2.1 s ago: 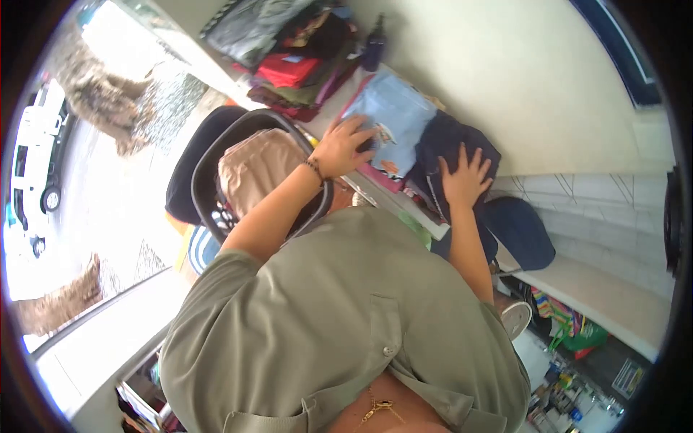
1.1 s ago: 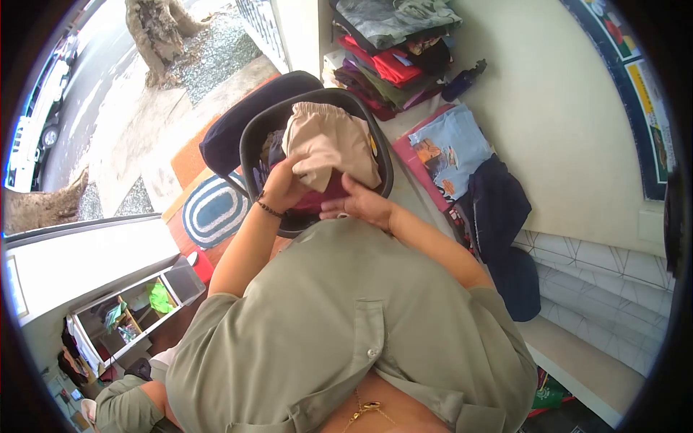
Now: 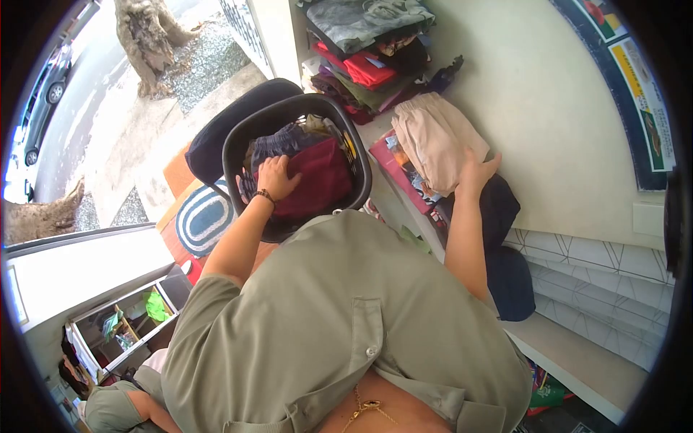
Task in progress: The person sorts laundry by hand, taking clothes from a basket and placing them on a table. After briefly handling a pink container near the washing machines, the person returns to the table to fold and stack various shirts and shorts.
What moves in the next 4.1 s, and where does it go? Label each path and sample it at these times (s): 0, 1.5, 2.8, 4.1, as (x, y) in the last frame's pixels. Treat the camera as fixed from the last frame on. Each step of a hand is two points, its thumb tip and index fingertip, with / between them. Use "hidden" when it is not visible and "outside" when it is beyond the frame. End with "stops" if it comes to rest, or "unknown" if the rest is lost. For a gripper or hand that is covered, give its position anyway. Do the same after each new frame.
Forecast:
beige shorts: (439, 141) hidden hidden (432, 106)
maroon shorts: (314, 179) (505, 157) (500, 145) (444, 142)
left hand: (299, 175)/(287, 162) (457, 91)/(472, 72) (466, 184)/(480, 176) (350, 150)/(350, 144)
right hand: (467, 147)/(490, 147) (551, 143)/(561, 140) (539, 181)/(538, 169) (456, 159)/(464, 153)

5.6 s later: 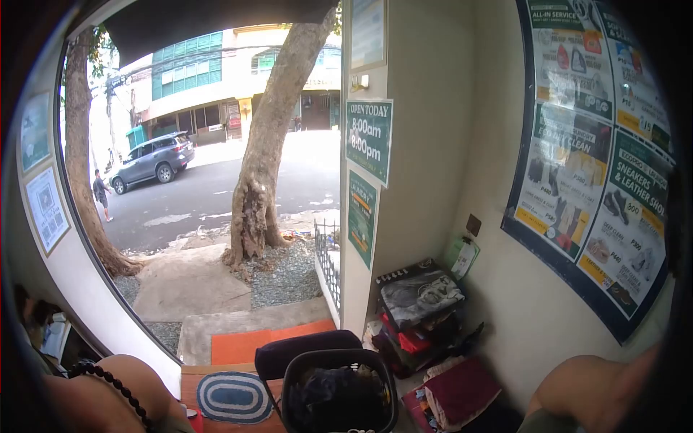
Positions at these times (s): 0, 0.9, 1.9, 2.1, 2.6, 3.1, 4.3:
left hand: outside/(92, 406) outside/(90, 396) outside outside outside (325, 392)/(324, 381) outside

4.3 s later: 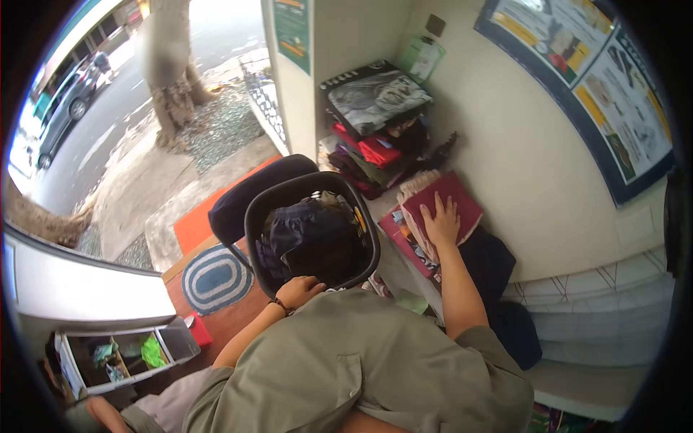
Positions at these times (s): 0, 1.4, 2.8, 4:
black folded garment: (323, 252) (335, 240) (493, 246) (489, 265)
navy blue shorts: (298, 225) (298, 225) (298, 225) (315, 232)
left hand: (323, 286)/(318, 286) (333, 259)/(322, 242) (478, 230)/(481, 216) (324, 237)/(325, 220)
right hand: (420, 208)/(438, 192) (402, 239)/(425, 209) (522, 246)/(513, 240) (452, 243)/(467, 228)

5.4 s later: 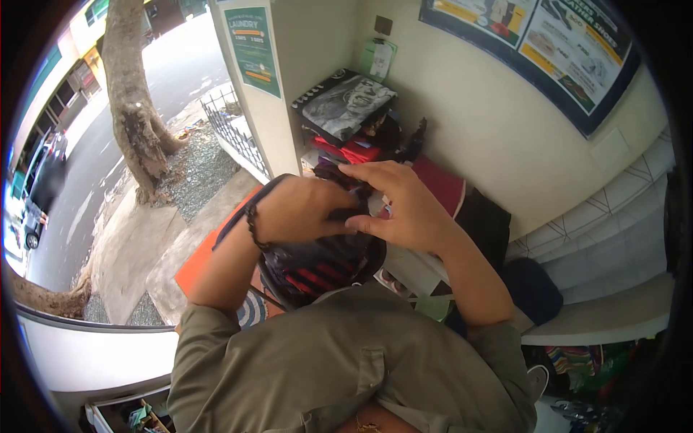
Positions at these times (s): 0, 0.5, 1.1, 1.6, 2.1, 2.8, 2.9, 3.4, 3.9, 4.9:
navy blue shorts: (319, 244) (384, 199) (512, 204) (475, 133) (461, 207) (446, 217) (446, 216) (447, 204) (435, 190) (432, 190)
red and navy striped garment: (325, 279) (325, 279) (325, 279) (325, 279) (325, 279) (325, 279) (325, 279) (325, 279) (325, 279) (330, 264)
left hand: (348, 229)/(347, 210) (325, 134)/(330, 109) (472, 49)/(449, 14) (507, 57)/(490, 30) (426, 254)/(442, 242) (429, 265)/(443, 255) (429, 263)/(443, 253) (442, 240)/(444, 231) (421, 186)/(412, 181) (326, 247)/(320, 227)
right hand: (352, 222)/(347, 171) (477, 165)/(475, 149) (615, 155)/(618, 130) (519, 106)/(524, 91) (488, 255)/(483, 245) (480, 220)/(486, 218) (478, 214)/(480, 213) (464, 193)/(454, 191) (453, 214)/(441, 224) (443, 208)/(433, 203)

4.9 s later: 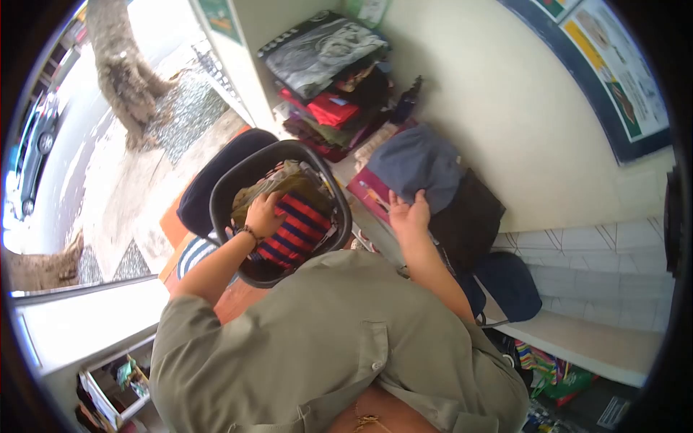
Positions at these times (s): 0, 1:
left hand: (286, 214)/(282, 192) (294, 222)/(292, 218)
right hand: (425, 189)/(415, 179) (388, 166)/(409, 140)

